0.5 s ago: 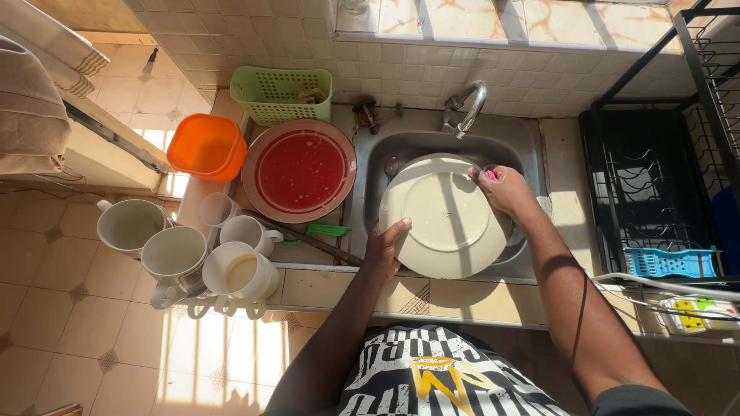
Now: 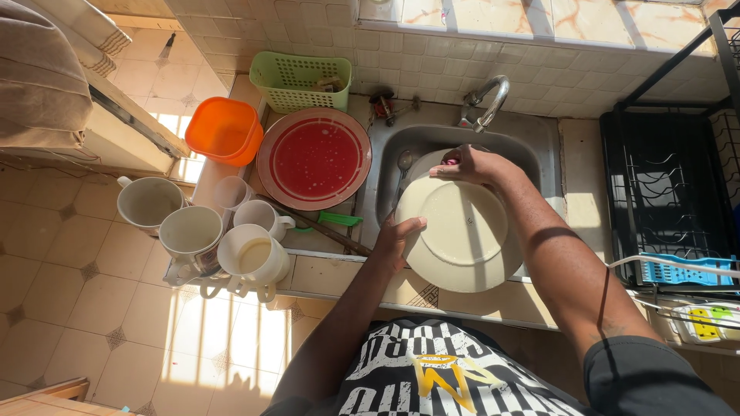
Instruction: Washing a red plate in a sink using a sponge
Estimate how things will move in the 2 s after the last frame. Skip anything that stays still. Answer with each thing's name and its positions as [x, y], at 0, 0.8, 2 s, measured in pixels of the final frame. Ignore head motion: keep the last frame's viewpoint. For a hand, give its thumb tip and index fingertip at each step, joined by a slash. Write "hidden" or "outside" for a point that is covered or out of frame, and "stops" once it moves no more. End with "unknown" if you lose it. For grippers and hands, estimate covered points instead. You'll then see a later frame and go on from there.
red plate with cream underside: [459, 229] [451, 214] [475, 232]
small pink sponge: [452, 161] [473, 162] [541, 204]
left hand: [433, 221]/[420, 202] [425, 218]/[408, 203] [414, 217]/[423, 202]
right hand: [432, 172]/[449, 178] [461, 157]/[465, 161] [572, 198]/[542, 219]

